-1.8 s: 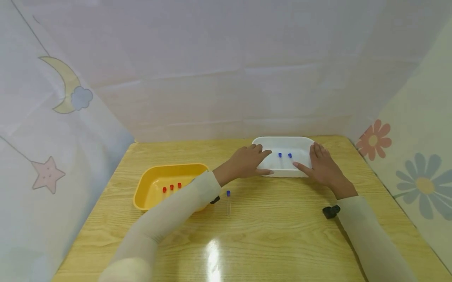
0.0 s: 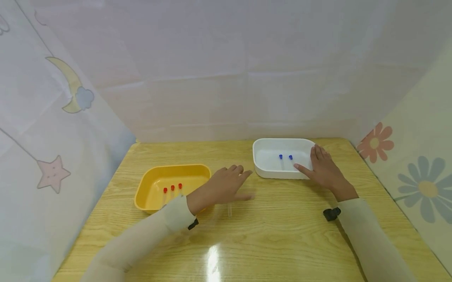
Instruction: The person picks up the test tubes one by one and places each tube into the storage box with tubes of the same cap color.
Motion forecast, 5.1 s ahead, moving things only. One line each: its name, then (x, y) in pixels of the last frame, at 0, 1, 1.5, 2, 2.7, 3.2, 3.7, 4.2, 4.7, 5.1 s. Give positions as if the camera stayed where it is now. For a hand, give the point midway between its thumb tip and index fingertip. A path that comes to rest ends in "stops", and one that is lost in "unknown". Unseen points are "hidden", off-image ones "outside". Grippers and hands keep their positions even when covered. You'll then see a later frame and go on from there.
left hand: (257, 186) (246, 194) (239, 201) (238, 204) (236, 204) (235, 205) (234, 205) (234, 205) stops

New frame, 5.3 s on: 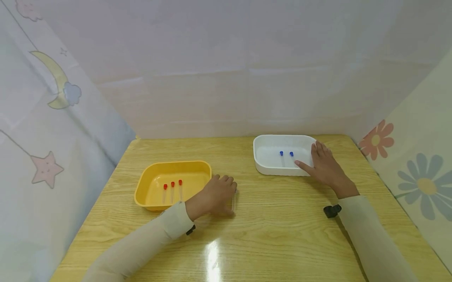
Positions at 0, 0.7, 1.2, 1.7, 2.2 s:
clear test tube with blue cap: (234, 201) (242, 198) (245, 193) (249, 188) (250, 181)
left hand: (238, 202) (245, 198) (250, 193) (252, 188) (253, 180)

